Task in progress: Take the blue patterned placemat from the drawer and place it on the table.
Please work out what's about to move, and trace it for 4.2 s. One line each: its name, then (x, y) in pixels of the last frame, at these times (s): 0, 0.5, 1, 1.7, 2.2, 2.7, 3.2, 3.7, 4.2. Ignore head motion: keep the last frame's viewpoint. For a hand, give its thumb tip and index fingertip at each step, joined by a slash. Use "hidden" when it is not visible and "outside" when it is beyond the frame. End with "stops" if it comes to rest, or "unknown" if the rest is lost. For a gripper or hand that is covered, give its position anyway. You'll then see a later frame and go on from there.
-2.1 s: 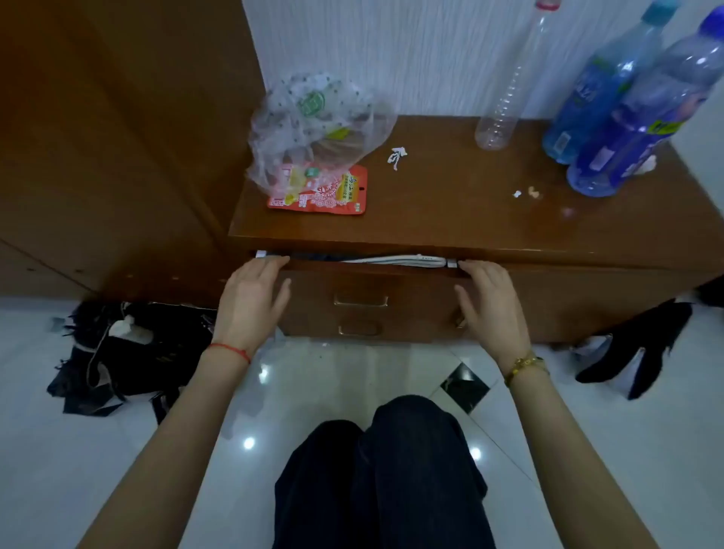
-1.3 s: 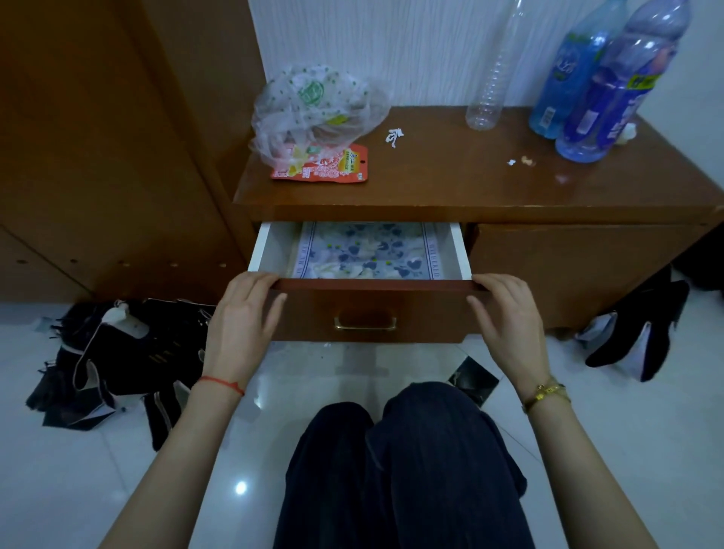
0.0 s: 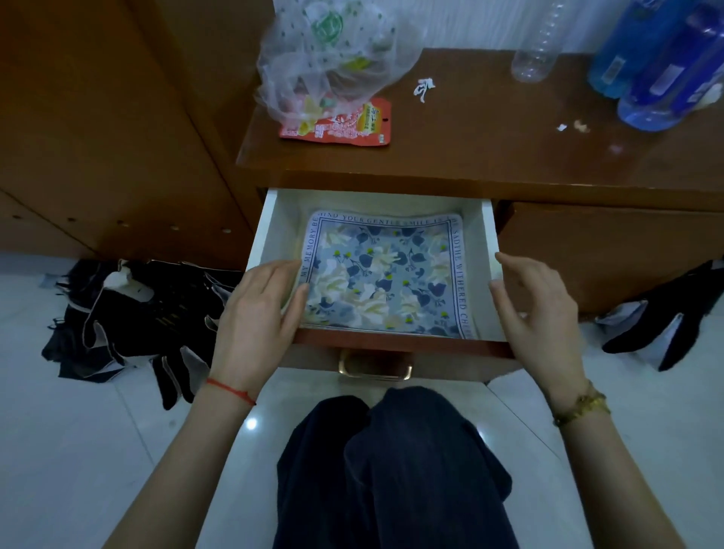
blue floral placemat: (382, 275) (382, 275) (384, 269) (380, 252) (368, 247) (391, 193) hidden hidden hidden
left hand: (301, 286)/(296, 265) (308, 266)/(301, 256) (312, 291)/(297, 298) (305, 274)/(294, 269) (265, 270)/(273, 259) (219, 224)/(238, 215) unknown
right hand: (497, 282)/(500, 259) (484, 261)/(482, 239) (486, 265)/(484, 249) (488, 272)/(488, 258) (481, 311)/(489, 305) (555, 260)/(541, 272) unknown

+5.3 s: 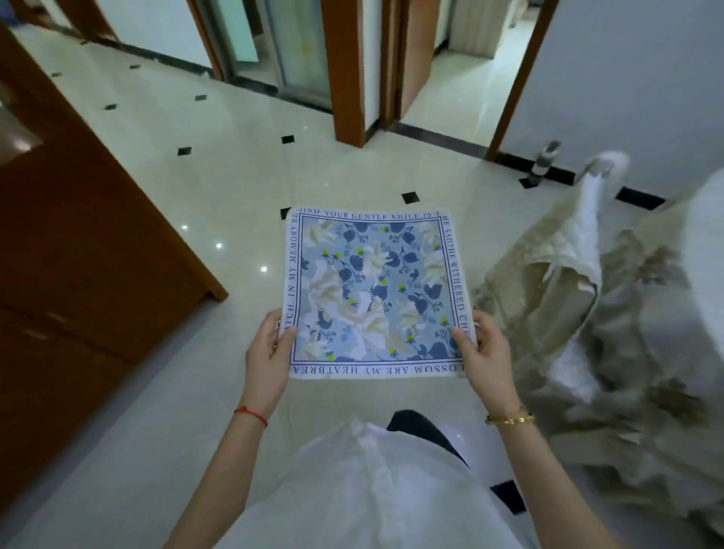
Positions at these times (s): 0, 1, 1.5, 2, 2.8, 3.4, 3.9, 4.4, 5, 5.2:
blue floral placemat: (374, 291) (606, 94) (697, 113) outside outside outside outside outside outside outside
left hand: (295, 329)/(301, 312) (534, 108)/(544, 104) (638, 117)/(646, 119) outside outside outside outside outside outside outside
right hand: (455, 329)/(455, 319) (626, 172)/(634, 165) (680, 189)/(690, 191) outside outside outside outside outside outside outside

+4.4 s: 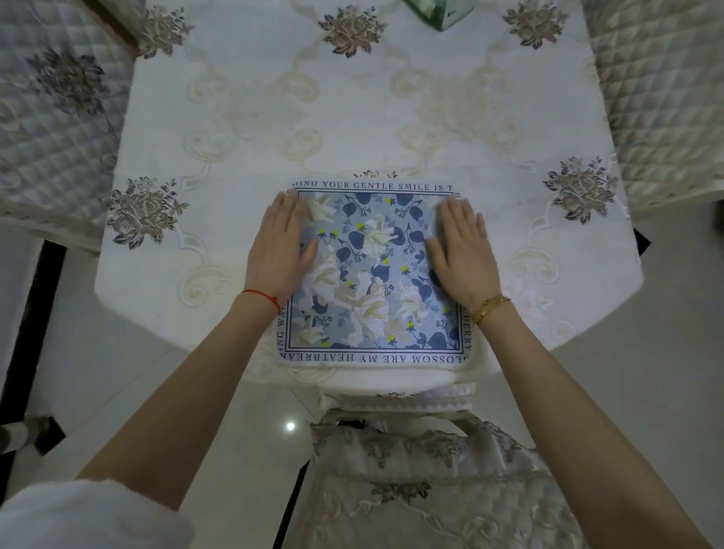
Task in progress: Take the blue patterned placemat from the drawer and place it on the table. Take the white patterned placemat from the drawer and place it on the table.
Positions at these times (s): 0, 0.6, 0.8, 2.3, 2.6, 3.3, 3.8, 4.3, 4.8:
blue floral placemat: (376, 269) (373, 264) (374, 263) (377, 262) (378, 267) (378, 270) (374, 263) (363, 259) (363, 259)
left hand: (315, 233)/(297, 195) (310, 298)/(291, 259) (337, 336)/(316, 292) (332, 282)/(323, 244) (312, 276)/(301, 245) (326, 229)/(305, 195) (312, 338)/(298, 296) (329, 407)/(330, 369) outside/(549, 518)
right hand: (432, 235)/(446, 201) (436, 299)/(455, 259) (402, 331)/(427, 288) (383, 277)/(390, 239) (430, 274)/(439, 239) (424, 234)/(442, 199) (435, 346)/(452, 304) (514, 437)/(523, 402) outside

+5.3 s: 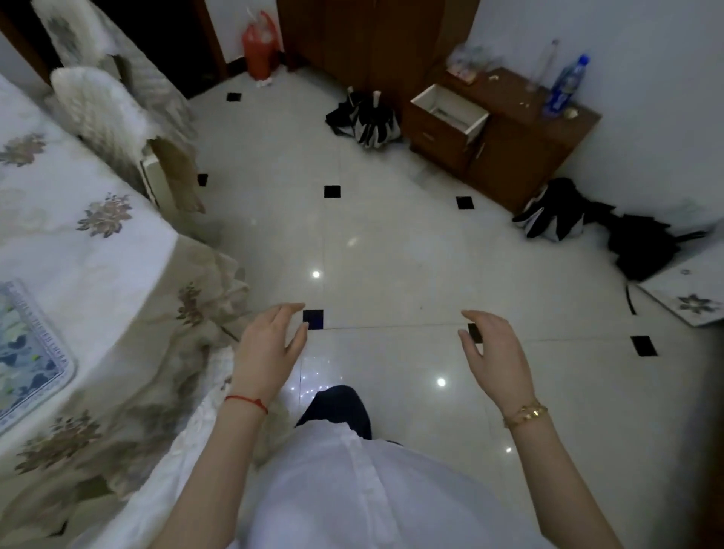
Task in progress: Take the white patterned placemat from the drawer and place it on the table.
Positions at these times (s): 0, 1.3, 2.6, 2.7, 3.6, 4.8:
white floral placemat with 'Beautiful' lettering: (449, 118) (449, 118) (449, 118) (449, 118) (449, 117) (453, 77)
left hand: (303, 326)/(301, 308) (420, 31)/(420, 27) (438, 79)/(439, 79) (433, 94)/(434, 94) (431, 109)/(427, 110) (427, 61)/(429, 65)
right hand: (464, 334)/(465, 317) (503, 57)/(505, 55) (479, 91)/(483, 91) (475, 102)/(478, 102) (467, 122)/(470, 122) (472, 95)/(473, 93)

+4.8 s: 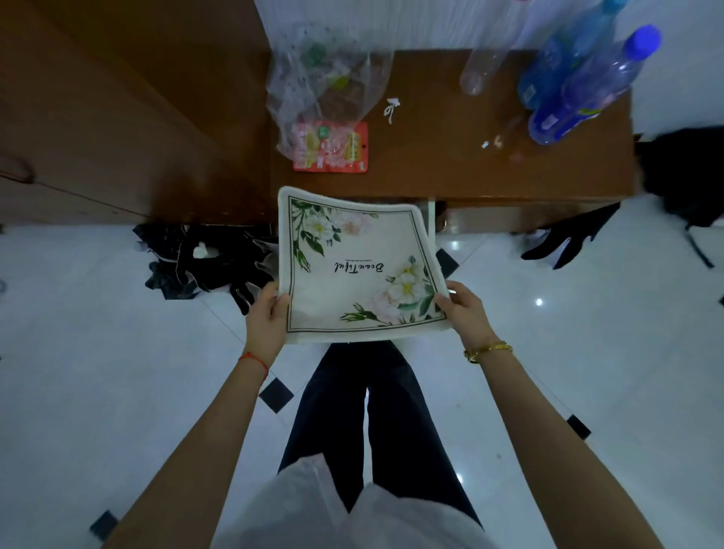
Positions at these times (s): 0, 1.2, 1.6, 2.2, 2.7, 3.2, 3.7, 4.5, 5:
white floral placemat with 'Beautiful' lettering: (360, 267) (572, 356) outside outside outside outside outside outside outside
left hand: (285, 297)/(293, 289) (435, 316)/(464, 317) (686, 489)/(708, 482) outside outside outside outside outside outside
right hand: (438, 299)/(434, 290) outside/(680, 534) outside outside outside outside outside outside outside

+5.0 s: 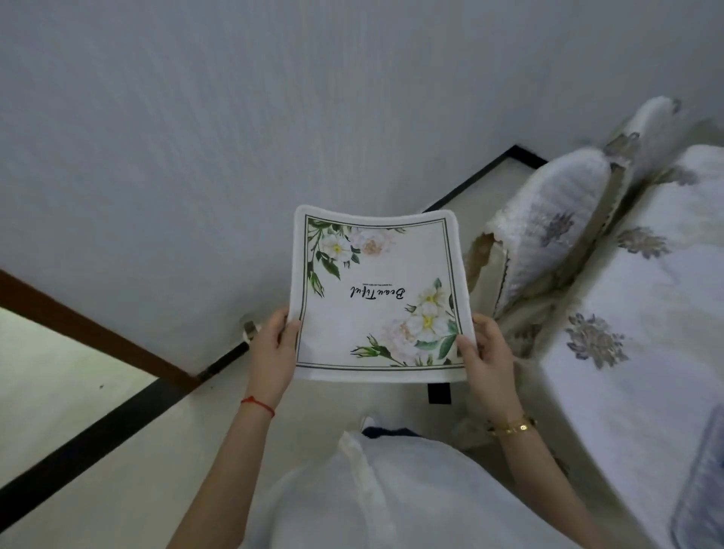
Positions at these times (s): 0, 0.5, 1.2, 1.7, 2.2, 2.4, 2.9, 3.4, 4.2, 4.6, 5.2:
white floral placemat with 'Beautiful' lettering: (379, 294) (445, 166) (589, 134) (678, 199) (699, 268) (686, 283) (680, 292) (680, 293) (671, 302) (671, 304) (676, 299)
left hand: (297, 321)/(306, 307) (380, 167)/(388, 162) (547, 103)/(558, 108) (652, 158)/(658, 167) (694, 227)/(697, 236) (679, 241)/(682, 249) (664, 248)/(687, 252) (705, 269)/outside (717, 290)/outside (716, 308)/outside (677, 288)/(711, 298)
right hand: (460, 338)/(462, 319) (494, 216)/(502, 202) (582, 189)/(597, 186) (637, 247)/(655, 247) (643, 297)/(657, 303) (629, 307)/(639, 317) (618, 311)/(622, 325) (689, 313)/(710, 332) (708, 340)/outside (711, 318)/outside (679, 302)/(710, 321)

